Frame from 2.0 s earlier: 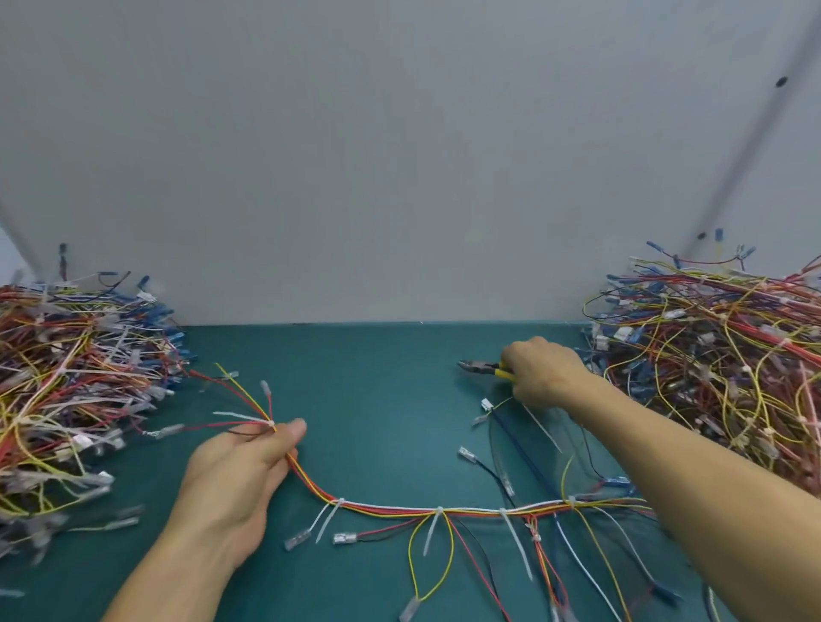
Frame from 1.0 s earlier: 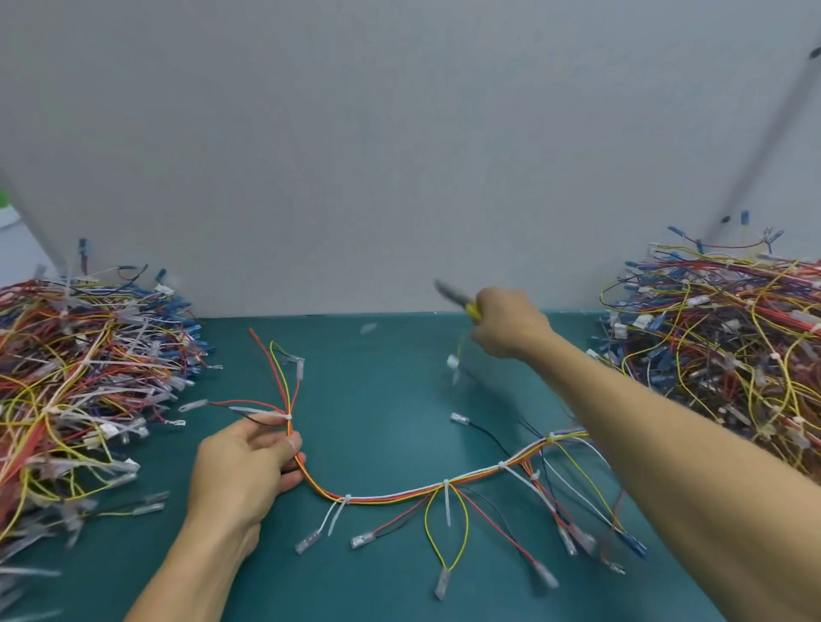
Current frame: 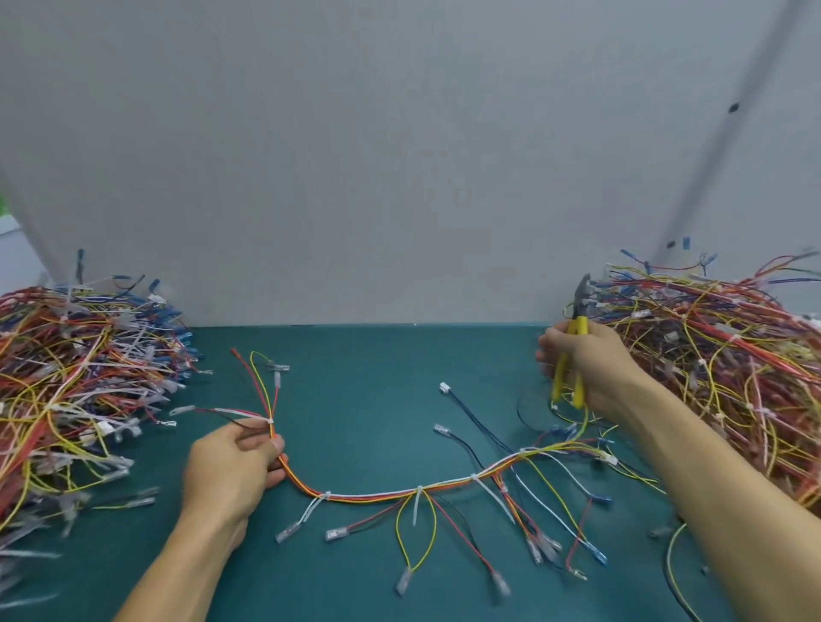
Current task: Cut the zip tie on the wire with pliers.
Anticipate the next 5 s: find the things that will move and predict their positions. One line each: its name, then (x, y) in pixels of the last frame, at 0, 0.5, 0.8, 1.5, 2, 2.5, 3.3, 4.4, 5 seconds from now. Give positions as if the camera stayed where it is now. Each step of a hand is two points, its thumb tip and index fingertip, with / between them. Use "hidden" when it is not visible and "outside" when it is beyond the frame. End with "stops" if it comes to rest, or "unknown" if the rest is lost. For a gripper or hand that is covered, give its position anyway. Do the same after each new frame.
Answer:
yellow-handled cutting pliers: (576, 336) (466, 186) (541, 325) (543, 427) (547, 419) (541, 427) (501, 436) (540, 453) (543, 482)
multicolored wire harness: (419, 491) (422, 491) (421, 491) (399, 493) (400, 505) (401, 514) (375, 512) (377, 499) (409, 492)
left hand: (279, 438)/(276, 425) (280, 436)/(277, 425) (280, 437)/(276, 425) (251, 429)/(243, 415) (254, 433)/(252, 416) (270, 437)/(272, 418) (262, 436)/(254, 445) (470, 440)/(485, 425) (492, 439)/(492, 423)
right hand: (547, 334)/(548, 332) (438, 163)/(429, 175) (516, 348)/(544, 363) (518, 450)/(535, 445) (514, 447)/(534, 440) (515, 455)/(531, 448) (493, 449)/(515, 455) (528, 472)/(556, 480) (533, 485)/(549, 474)

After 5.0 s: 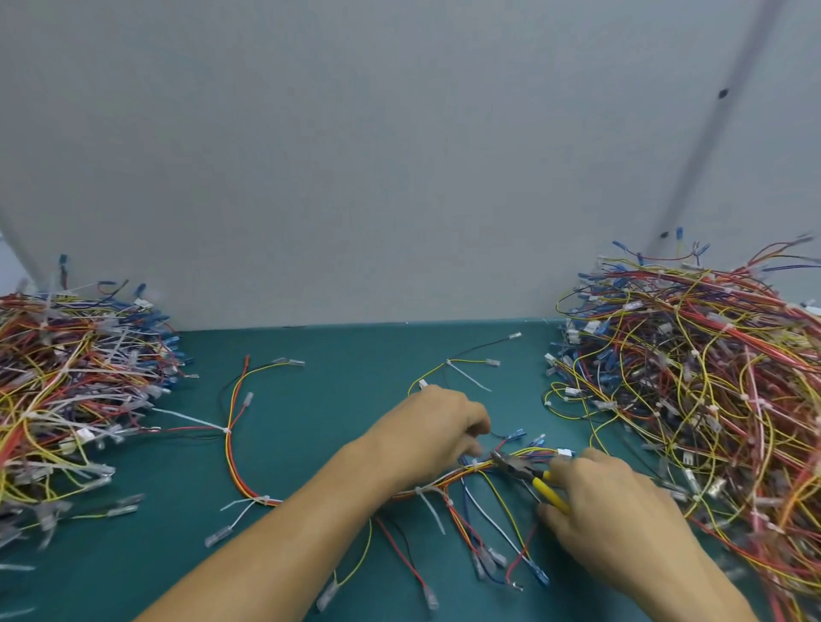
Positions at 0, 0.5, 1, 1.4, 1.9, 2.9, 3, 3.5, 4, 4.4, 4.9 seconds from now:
yellow-handled cutting pliers: (534, 480) (522, 488) (515, 483) (510, 482) (503, 484) (499, 481) (500, 476) (500, 472) (511, 519) (506, 541) (503, 534)
multicolored wire harness: (398, 494) (346, 502) (346, 503) (344, 502) (346, 503) (342, 503) (336, 503) (372, 503) (324, 503) (322, 500) (330, 498)
white zip tie tails: hidden (465, 424) (466, 424) (464, 422) (465, 425) (456, 409) (449, 402) hidden hidden hidden (450, 456)
left hand: (482, 437)/(482, 420) (466, 443)/(472, 446) (468, 443)/(469, 450) (468, 439)/(469, 448) (467, 440)/(470, 450) (458, 425)/(463, 434) (450, 420)/(457, 422) (384, 449)/(396, 434) (455, 504)/(465, 495) (461, 496)/(466, 494) (459, 482)/(459, 489)
right hand: (523, 483)/(541, 471) (521, 493)/(529, 479) (522, 489)/(524, 475) (515, 486)/(523, 479) (520, 482)/(517, 464) (514, 481)/(515, 470) (517, 482)/(519, 474) (502, 480)/(499, 443) (501, 530)/(525, 509) (514, 549)/(523, 523) (508, 549)/(522, 527)

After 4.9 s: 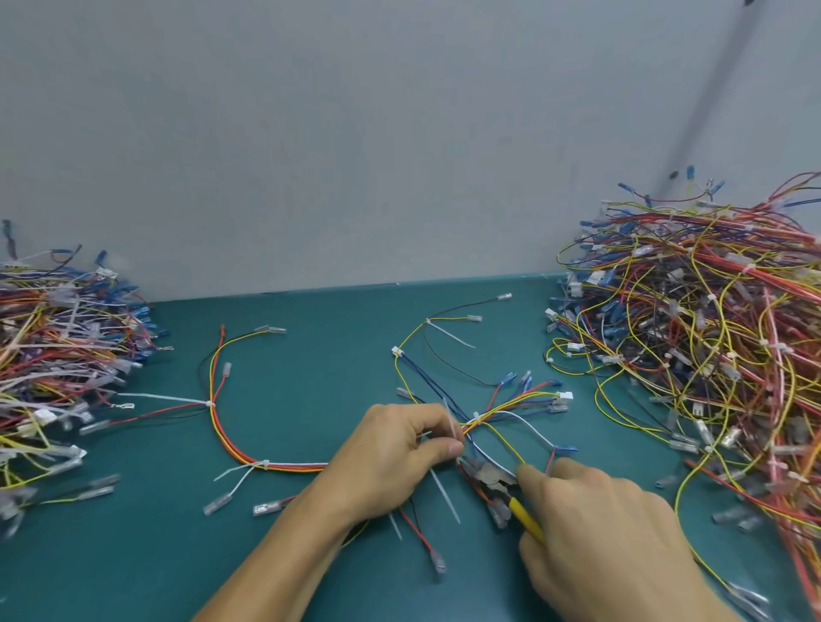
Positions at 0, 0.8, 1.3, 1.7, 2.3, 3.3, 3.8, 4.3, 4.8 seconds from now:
yellow-handled cutting pliers: (508, 496) (494, 493) (495, 491) (514, 448) (480, 427) (479, 470) (466, 482) (463, 487) (468, 490)
multicolored wire harness: (321, 468) (321, 469) (365, 467) (365, 467) (365, 467) (392, 469) stops
white zip tie tails: (449, 418) (447, 419) (432, 394) (360, 348) hidden (404, 416) (416, 414) (405, 417) (410, 419)
left hand: (459, 445)/(459, 452) (458, 443)/(456, 450) (450, 417)/(453, 432) (361, 378)/(373, 371) (400, 382)/(357, 417) (419, 426)/(411, 433) (428, 431)/(424, 437) (417, 430)/(416, 437) (425, 431)/(421, 436)
right hand: (514, 512)/(528, 488) (515, 508)/(506, 487) (512, 509)/(506, 479) (516, 469)/(535, 445) (484, 450)/(487, 429) (479, 484)/(486, 453) (467, 493)/(484, 476) (479, 499)/(478, 487) (477, 499)/(481, 477)

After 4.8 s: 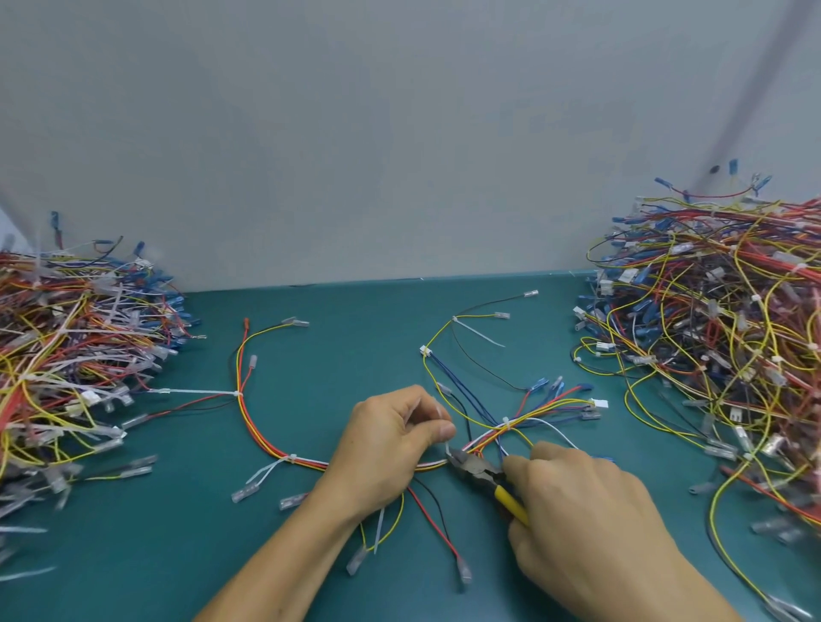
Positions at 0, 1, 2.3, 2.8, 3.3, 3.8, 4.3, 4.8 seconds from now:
yellow-handled cutting pliers: (494, 486) (502, 467) (444, 475) (443, 474) (440, 478) (440, 478) (438, 478) (424, 460)
multicolored wire harness: (421, 467) (391, 469) (381, 463) stops
white zip tie tails: (436, 413) (367, 344) (372, 417) (372, 414) (377, 419) (373, 414) (364, 407) (231, 354)
left hand: (451, 426)/(447, 431) (375, 373)/(388, 365) (387, 432)/(383, 445) (389, 431)/(382, 445) (390, 433)/(381, 449) (387, 426)/(380, 441) (365, 402)/(370, 432) (234, 405)/(246, 398)
right hand: (503, 496)/(507, 474) (499, 472)/(523, 463) (454, 503)/(458, 467) (452, 499)/(453, 452) (460, 490)/(452, 456) (457, 507)/(457, 467) (456, 518)/(455, 466) (405, 476)/(415, 427)

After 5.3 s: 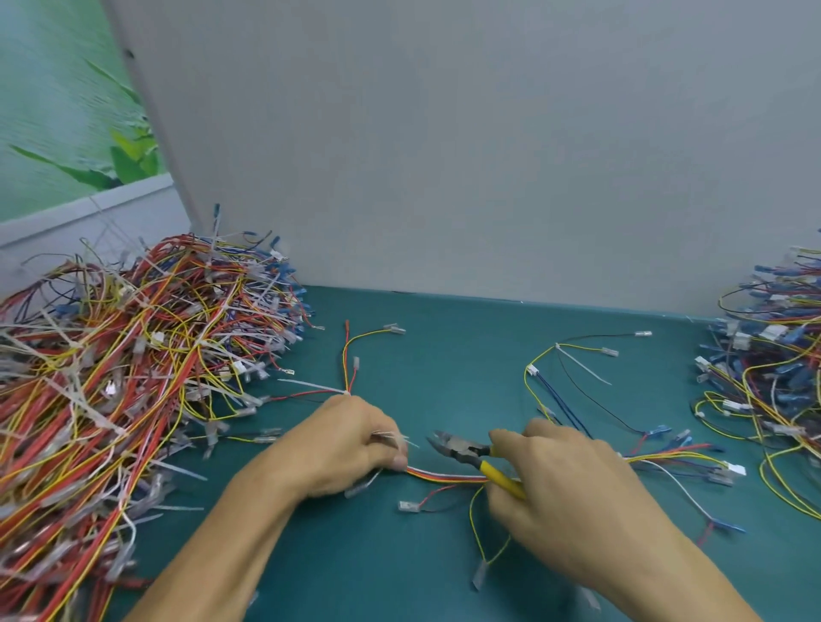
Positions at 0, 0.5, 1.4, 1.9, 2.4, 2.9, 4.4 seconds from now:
yellow-handled cutting pliers: (480, 463) (480, 488) (459, 489) (456, 492) (455, 492) (461, 492) (426, 442)
multicolored wire harness: (468, 478) (458, 491) (446, 497) (440, 495) (416, 479) (416, 479) (453, 522)
white zip tie tails: (395, 439) (415, 419) (421, 420) (412, 416) (395, 392) (245, 332) (354, 385)
left hand: (402, 460)/(401, 463) (424, 443)/(407, 452) (425, 445)/(410, 455) (421, 446)/(408, 452) (397, 396)/(401, 428) (264, 359)/(278, 346) (372, 397)/(362, 412)
right hand: (480, 462)/(503, 459) (474, 482)/(507, 484) (448, 485)/(478, 484) (444, 484)/(470, 478) (441, 504)/(473, 486) (451, 491)/(475, 476) (422, 437)/(441, 438)

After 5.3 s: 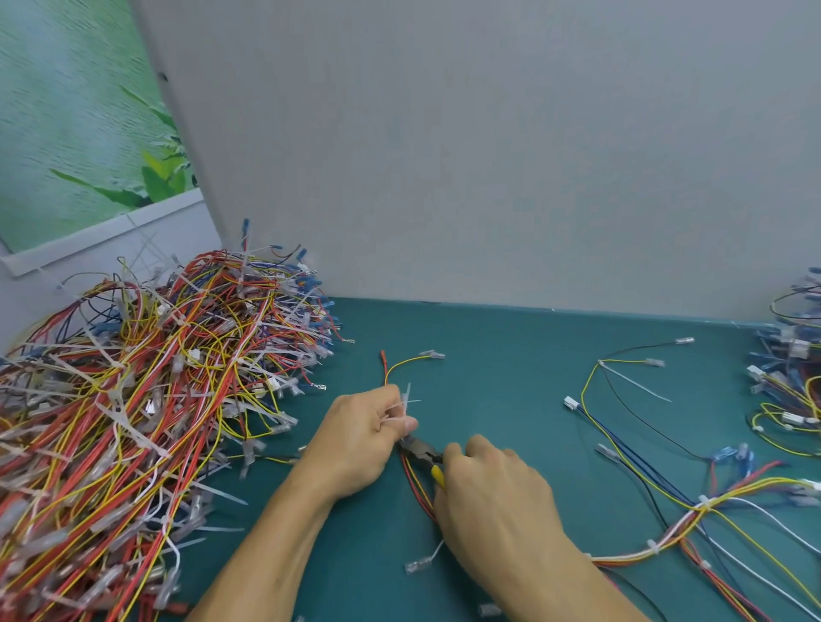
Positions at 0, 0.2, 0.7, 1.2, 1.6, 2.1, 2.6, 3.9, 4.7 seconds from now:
yellow-handled cutting pliers: (430, 462) (425, 456) (424, 455) (423, 451) (544, 457) (607, 359) (556, 371) (555, 527) (556, 505)
multicolored wire harness: (597, 560) (591, 555) (587, 555) (586, 556) (586, 556) (580, 553) (590, 553) (605, 596) (602, 592)
white zip tie tails: (403, 404) (392, 400) (393, 396) (383, 383) (370, 355) (372, 353) (370, 356) (477, 451) (480, 448)
left hand: (410, 416)/(391, 432) (404, 408)/(385, 429) (409, 404)/(388, 427) (386, 383)/(395, 418) (377, 375)/(400, 369) (398, 356)/(401, 386) (393, 341)/(396, 388) (504, 465)/(513, 471) (511, 456)/(516, 477)
right hand: (443, 457)/(448, 453) (436, 467)/(446, 450) (459, 556)/(462, 518) (457, 460)/(447, 442) (539, 464)/(569, 464) (605, 365)/(631, 375) (595, 406)/(587, 377) (596, 538)/(583, 531) (585, 515)/(583, 507)

